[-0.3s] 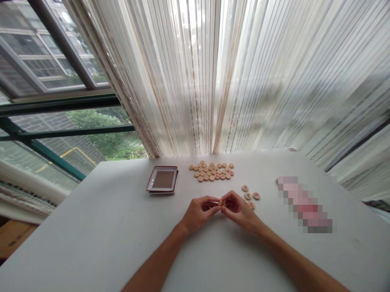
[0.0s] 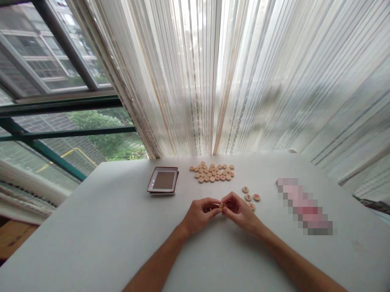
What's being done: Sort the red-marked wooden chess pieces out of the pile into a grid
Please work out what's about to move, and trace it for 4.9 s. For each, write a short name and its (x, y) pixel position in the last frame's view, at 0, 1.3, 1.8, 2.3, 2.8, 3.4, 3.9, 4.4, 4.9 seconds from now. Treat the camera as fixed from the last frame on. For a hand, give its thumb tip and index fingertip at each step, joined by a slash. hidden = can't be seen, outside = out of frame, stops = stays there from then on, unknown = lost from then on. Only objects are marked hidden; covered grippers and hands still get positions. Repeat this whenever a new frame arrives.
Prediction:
round wooden chess piece with red mark: (221, 205) (221, 204) (221, 205) (221, 206) (221, 204) (220, 206) (222, 205) (243, 184) (237, 196)
right hand: (222, 207)/(224, 205) (222, 210)/(223, 205) (222, 210)/(224, 205) (223, 205)/(226, 207) (223, 209)/(222, 203) (220, 210)/(219, 207) (223, 207)/(221, 206) (245, 185)/(242, 182) (236, 196)/(236, 195)

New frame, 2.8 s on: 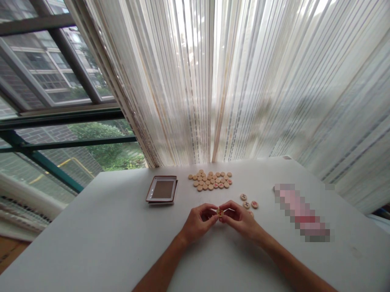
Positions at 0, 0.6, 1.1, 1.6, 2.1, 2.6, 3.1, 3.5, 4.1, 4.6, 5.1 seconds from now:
round wooden chess piece with red mark: (219, 212) (219, 214) (220, 213) (241, 191) (236, 204) stops
left hand: (220, 216)/(219, 210) (219, 214)/(221, 213) (219, 214)/(220, 213) (218, 213)/(218, 209) (218, 214)/(219, 211) (217, 214)/(219, 211) (218, 214)/(219, 212) (218, 214)/(219, 213) (220, 213)/(221, 214) (239, 207)/(238, 203) (238, 206)/(235, 198)
right hand: (222, 217)/(220, 211) (219, 218)/(218, 215) (221, 215)/(220, 215) (242, 193)/(239, 190) (235, 204)/(234, 203) (236, 202)/(236, 203) (237, 206)/(237, 207) (237, 207)/(237, 207) (252, 188)/(248, 187) (256, 185)/(252, 184) (256, 185)/(252, 184)

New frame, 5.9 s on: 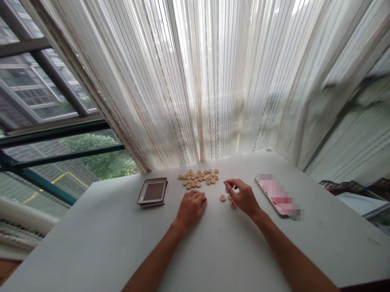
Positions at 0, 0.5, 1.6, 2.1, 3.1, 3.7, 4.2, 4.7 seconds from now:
round wooden chess piece with red mark: (203, 196) (202, 206) (204, 204) stops
left hand: (206, 201)/(208, 200) (203, 208)/(200, 202) (202, 206)/(204, 205) (204, 206)/(203, 201) (203, 206)/(203, 201) (205, 208)/(206, 204) (203, 206)/(204, 202) (204, 207)/(204, 201)
right hand: (227, 184)/(225, 184) (205, 210)/(203, 207) (204, 207)/(203, 204) (206, 205)/(203, 199) (206, 205)/(203, 200) (206, 208)/(205, 204) (206, 206)/(204, 201) (206, 205)/(204, 201)

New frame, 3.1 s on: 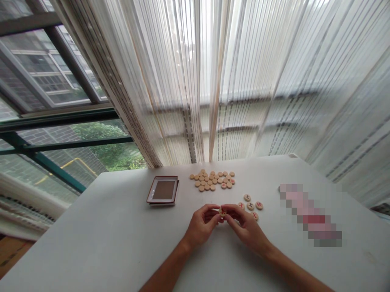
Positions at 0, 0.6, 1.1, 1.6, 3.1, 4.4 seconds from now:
right hand: (225, 215)/(221, 208) (225, 218)/(223, 213) (225, 216)/(223, 209) (226, 215)/(222, 209) (225, 216)/(224, 211) (222, 223)/(221, 218)

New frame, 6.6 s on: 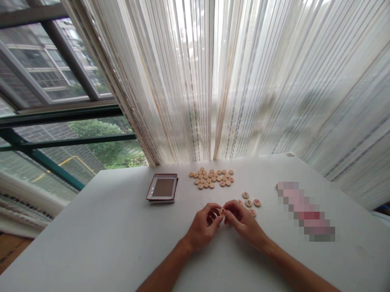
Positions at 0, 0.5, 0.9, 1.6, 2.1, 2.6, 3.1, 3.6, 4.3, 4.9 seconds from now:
left hand: (224, 216)/(223, 210) (223, 215)/(221, 207) (221, 211)/(220, 208) (219, 210)/(219, 213) (220, 211)/(219, 207) (223, 216)/(220, 208) (224, 217)/(222, 208) (227, 221)/(226, 213) (224, 217)/(223, 209) (221, 212)/(220, 208)
right hand: (225, 211)/(224, 211) (224, 213)/(222, 209) (223, 215)/(221, 209) (221, 220)/(220, 215) (223, 215)/(221, 208) stops

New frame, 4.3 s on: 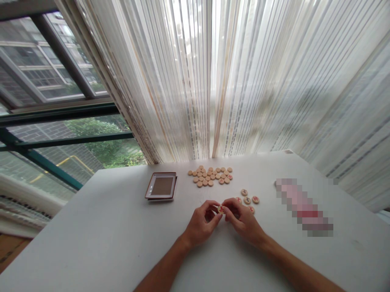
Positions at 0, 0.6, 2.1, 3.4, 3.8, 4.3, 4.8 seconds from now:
right hand: (224, 208)/(222, 209) (223, 211)/(221, 206) (220, 215)/(220, 208) (221, 212)/(222, 212) (223, 209)/(223, 212) (223, 212)/(222, 208) (222, 213)/(221, 209)

